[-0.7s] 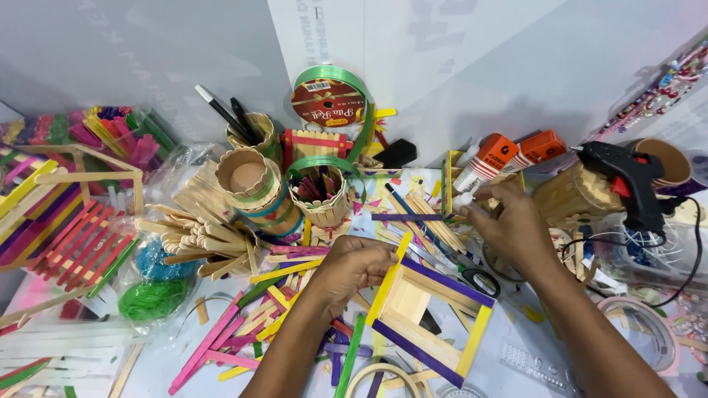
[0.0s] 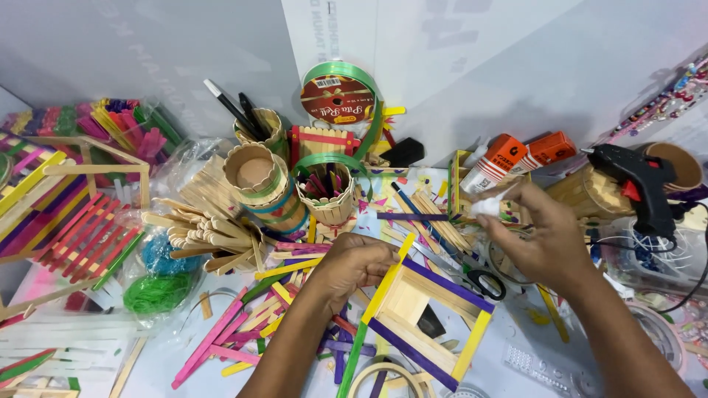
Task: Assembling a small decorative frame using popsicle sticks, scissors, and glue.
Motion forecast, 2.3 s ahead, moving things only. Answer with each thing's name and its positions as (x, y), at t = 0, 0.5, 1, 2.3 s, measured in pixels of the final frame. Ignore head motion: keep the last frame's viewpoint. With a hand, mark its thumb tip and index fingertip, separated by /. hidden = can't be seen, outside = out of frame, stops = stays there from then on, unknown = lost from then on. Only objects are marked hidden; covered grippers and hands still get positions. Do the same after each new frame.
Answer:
small white glue bottle: (487, 207) (467, 241) stops
right hand: (485, 223)/(487, 204) (492, 235)/(469, 227) (490, 228)/(464, 229) (497, 223)/(470, 226)

